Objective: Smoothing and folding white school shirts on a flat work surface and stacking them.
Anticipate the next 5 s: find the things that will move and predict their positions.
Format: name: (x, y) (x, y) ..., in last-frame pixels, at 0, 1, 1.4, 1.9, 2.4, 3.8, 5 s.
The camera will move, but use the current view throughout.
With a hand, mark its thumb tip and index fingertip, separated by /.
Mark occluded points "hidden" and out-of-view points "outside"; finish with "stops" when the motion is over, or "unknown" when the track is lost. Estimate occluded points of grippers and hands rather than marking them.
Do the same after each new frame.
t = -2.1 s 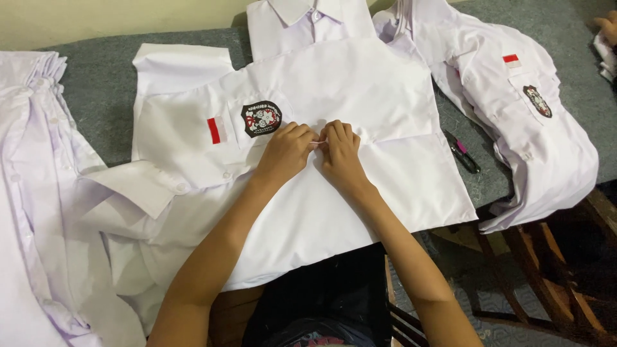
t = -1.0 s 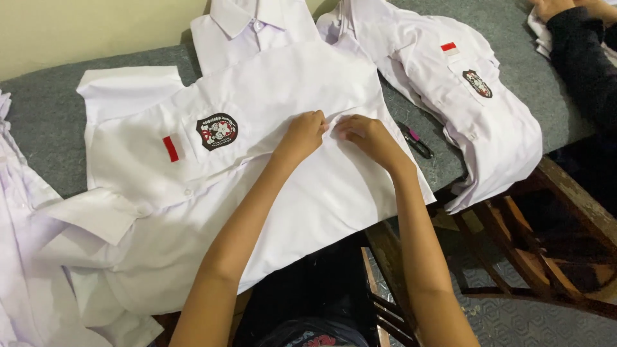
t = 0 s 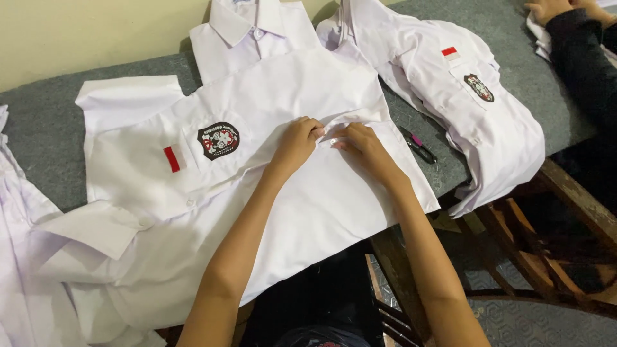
white short-sleeved school shirt with badge: (245, 173) (244, 174) (244, 174) (245, 173) (245, 172) (245, 173) (242, 187)
left hand: (324, 129)/(322, 131) (328, 132)/(329, 138) (328, 141)/(333, 133) (331, 138)/(332, 137) (325, 141)/(331, 141) (331, 141)/(327, 137) (199, 230)/(197, 202)
right hand: (331, 145)/(331, 137) (336, 143)/(338, 140) (335, 137)/(338, 138) (336, 138)/(340, 135) (335, 138)/(332, 136) (335, 140)/(334, 141) (368, 156)/(362, 142)

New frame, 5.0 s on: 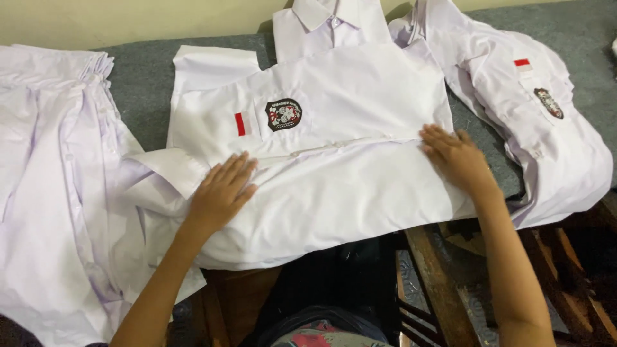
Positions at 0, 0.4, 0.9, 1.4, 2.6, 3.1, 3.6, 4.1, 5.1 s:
white short-sleeved school shirt with badge: (299, 158) (299, 157) (297, 158) (296, 158) (273, 204) (276, 191) (321, 182) (322, 187) (308, 217)
left hand: (255, 189)/(257, 164) (192, 241)/(166, 258) (187, 217)/(177, 231) (180, 204)/(168, 192) (135, 159)/(139, 186) (129, 126)/(139, 135) (235, 65)/(227, 66) (235, 204)/(229, 216) (218, 168)/(209, 189)
right hand: (423, 150)/(418, 137) (432, 148)/(447, 133) (431, 126)/(439, 135) (433, 92)/(446, 86) (340, 136)/(346, 148) (359, 94)/(359, 90) (449, 114)/(439, 112) (398, 219)/(395, 186) (390, 150)/(390, 144)

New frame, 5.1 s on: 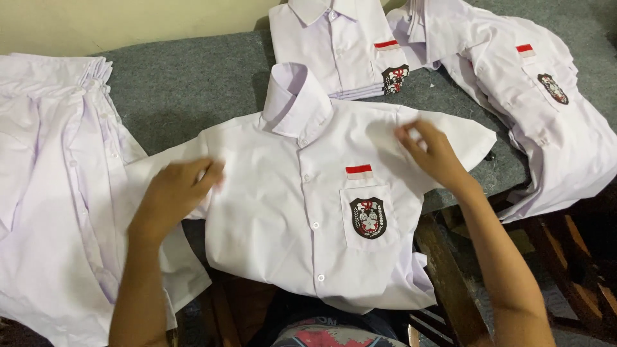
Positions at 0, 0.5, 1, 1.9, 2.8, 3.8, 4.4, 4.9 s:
white short-sleeved school shirt with badge: (314, 210) (312, 203) (313, 205) (312, 196) (312, 194) (312, 197) (315, 194) (310, 191)
left hand: (223, 164)/(215, 185) (222, 110)/(218, 119) (287, 93)/(292, 98) (330, 116)/(320, 111) (299, 70)/(306, 82) (299, 83)/(303, 89) (291, 73)/(294, 76) (305, 88)/(310, 87)
right hand: (395, 140)/(394, 133) (395, 92)/(403, 92) (338, 90)/(336, 93) (336, 99)/(336, 86) (327, 99)/(317, 102) (342, 82)/(344, 101) (350, 74)/(338, 92) (325, 91)/(326, 80)

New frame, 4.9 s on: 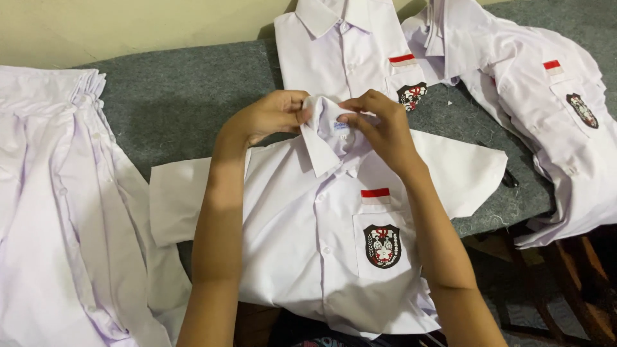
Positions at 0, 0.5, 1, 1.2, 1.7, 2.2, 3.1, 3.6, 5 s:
left hand: (317, 115)/(323, 112) (304, 136)/(323, 113) (313, 143)/(341, 114) (303, 126)/(327, 96) (292, 120)/(309, 97) (317, 144)/(331, 123) (307, 120)/(315, 116) (297, 107)/(325, 96) (224, 211)/(204, 235)
right hand: (340, 119)/(341, 107) (347, 105)/(354, 101) (311, 167)/(325, 165) (316, 170)/(330, 165) (318, 167)/(335, 181) (347, 146)/(356, 124) (366, 144)/(363, 125) (395, 114)/(382, 112) (413, 149)/(423, 138)

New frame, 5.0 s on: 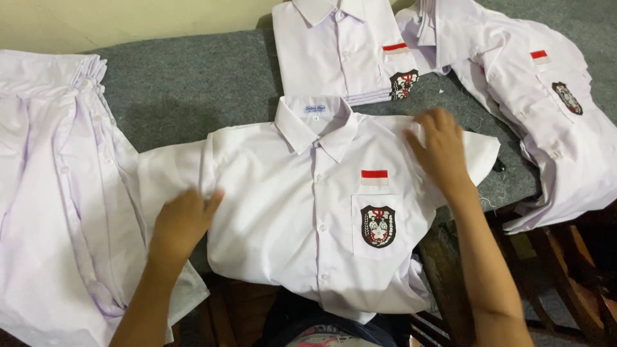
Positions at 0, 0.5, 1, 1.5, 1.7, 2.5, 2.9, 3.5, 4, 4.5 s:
white short-sleeved school shirt with badge: (321, 216) (322, 226) (320, 238) (320, 238) (321, 238) (320, 235) stops
left hand: (222, 192)/(201, 216) (216, 242)/(202, 265) (288, 182)/(290, 177) (318, 163)/(313, 165) (318, 162)/(311, 162) (297, 161)/(280, 135) (281, 126)/(275, 127) (275, 119)/(272, 121) (272, 122)/(270, 128) (273, 116)/(260, 128)
right hand: (404, 135)/(414, 125) (420, 200)/(433, 210) (354, 160)/(348, 155) (318, 133)/(316, 120) (318, 118)/(317, 110) (310, 156)/(320, 133) (296, 166)/(298, 156) (289, 158)/(297, 152) (324, 121)/(332, 121) (329, 117)/(346, 125)

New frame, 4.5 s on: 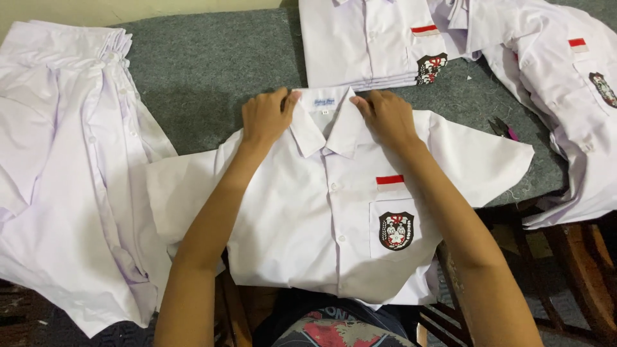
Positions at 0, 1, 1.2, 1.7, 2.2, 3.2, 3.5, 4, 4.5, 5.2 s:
white short-sleeved school shirt with badge: (337, 214) (336, 211) (337, 210) (335, 207) (333, 201) (333, 201) (331, 203) (335, 202) (266, 183) (263, 187)
left hand: (298, 94)/(284, 107) (321, 131)/(305, 101) (310, 124)/(301, 99) (229, 109)/(217, 118) (252, 118)/(251, 98) (329, 112)/(338, 88) (455, 133)/(457, 106) (404, 85)/(416, 78) (165, 73)/(166, 79) (224, 145)/(196, 135)
right hand: (355, 98)/(370, 108) (324, 125)/(335, 102) (337, 119)/(336, 101) (415, 101)/(433, 99) (387, 105)/(389, 93) (422, 127)/(422, 120) (445, 220)/(455, 238) (419, 241)/(410, 232) (250, 262)/(251, 238) (257, 241)/(254, 237)

